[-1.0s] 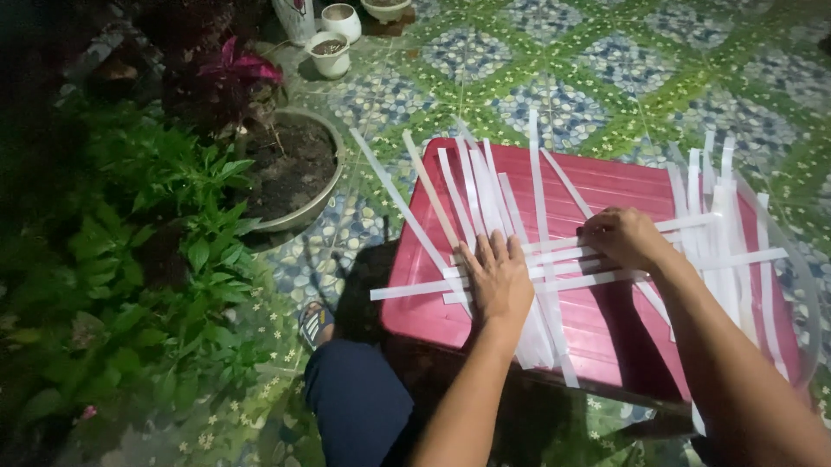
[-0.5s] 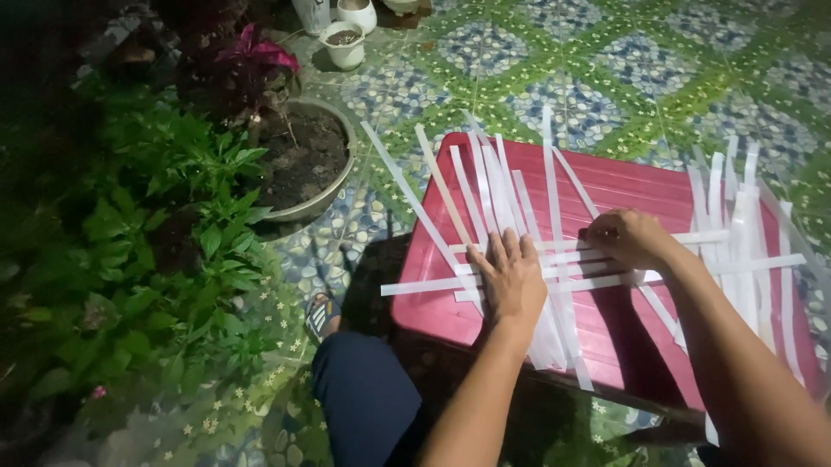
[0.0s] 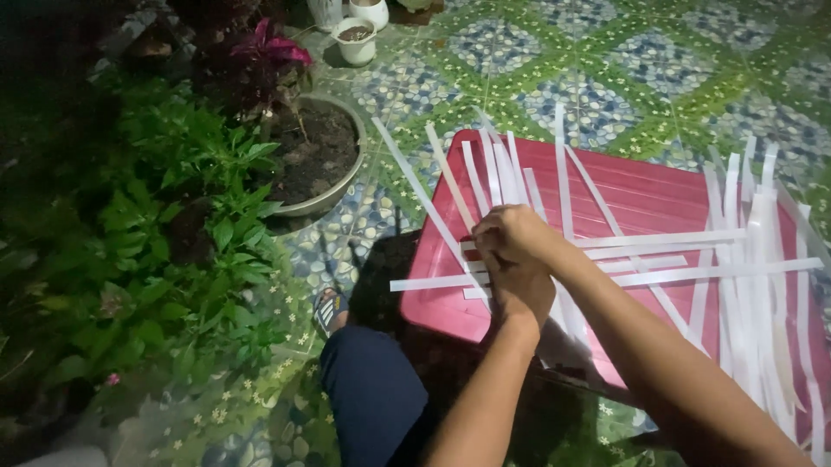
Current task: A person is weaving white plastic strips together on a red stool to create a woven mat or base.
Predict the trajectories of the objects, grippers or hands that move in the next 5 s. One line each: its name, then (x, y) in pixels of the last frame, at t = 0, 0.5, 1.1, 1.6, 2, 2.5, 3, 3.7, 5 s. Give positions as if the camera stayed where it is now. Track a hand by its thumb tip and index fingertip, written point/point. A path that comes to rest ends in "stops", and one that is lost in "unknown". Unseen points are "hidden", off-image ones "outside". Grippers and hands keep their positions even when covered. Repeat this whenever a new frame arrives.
long white plastic strip: (434, 214) (430, 219) (452, 206) (441, 222) (441, 222) (460, 215) (461, 218) (460, 226) (460, 226)
left hand: (531, 265)/(533, 266) (539, 279)/(535, 268) (541, 277)/(541, 268) (535, 270)/(535, 272) (534, 269)/(536, 266) (530, 271)/(531, 266) (492, 294)/(493, 286) (515, 271)/(513, 259) (525, 257)/(524, 235)
right hand: (490, 243)/(479, 238) (442, 246)/(443, 229) (455, 240)/(453, 233) (487, 234)/(483, 225) (482, 239)/(476, 236) (480, 256)/(480, 242) (483, 258)/(479, 248) (513, 253)/(489, 226) (532, 248)/(530, 239)

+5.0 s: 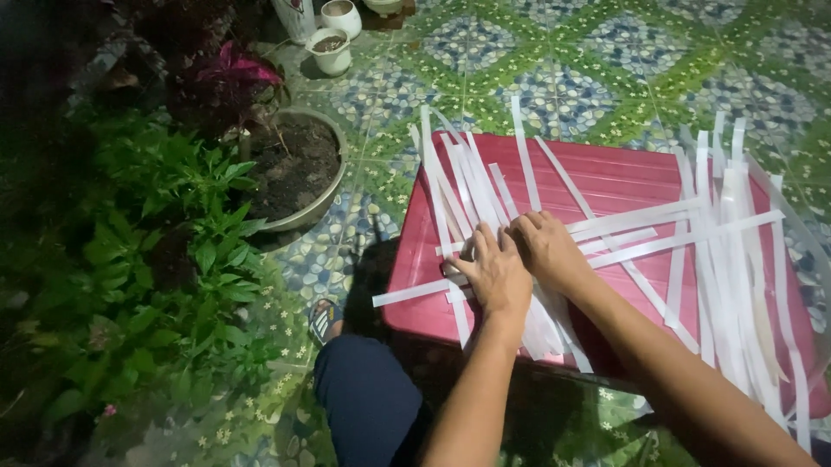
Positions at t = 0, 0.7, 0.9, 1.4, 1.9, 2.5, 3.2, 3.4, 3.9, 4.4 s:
left hand: (505, 252)/(503, 230) (499, 264)/(485, 253) (496, 267)/(483, 254) (490, 269)/(480, 251) (494, 269)/(484, 248) (495, 253)/(485, 228) (496, 253)/(485, 234) (498, 252)/(491, 241) stops
right hand: (512, 242)/(509, 233) (459, 287)/(443, 237) (467, 285)/(449, 236) (458, 258)/(445, 245) (469, 283)/(459, 237) (511, 240)/(508, 229) (515, 247)/(515, 239) (516, 246)/(515, 241) (516, 248)/(511, 242) (515, 245)/(519, 245)

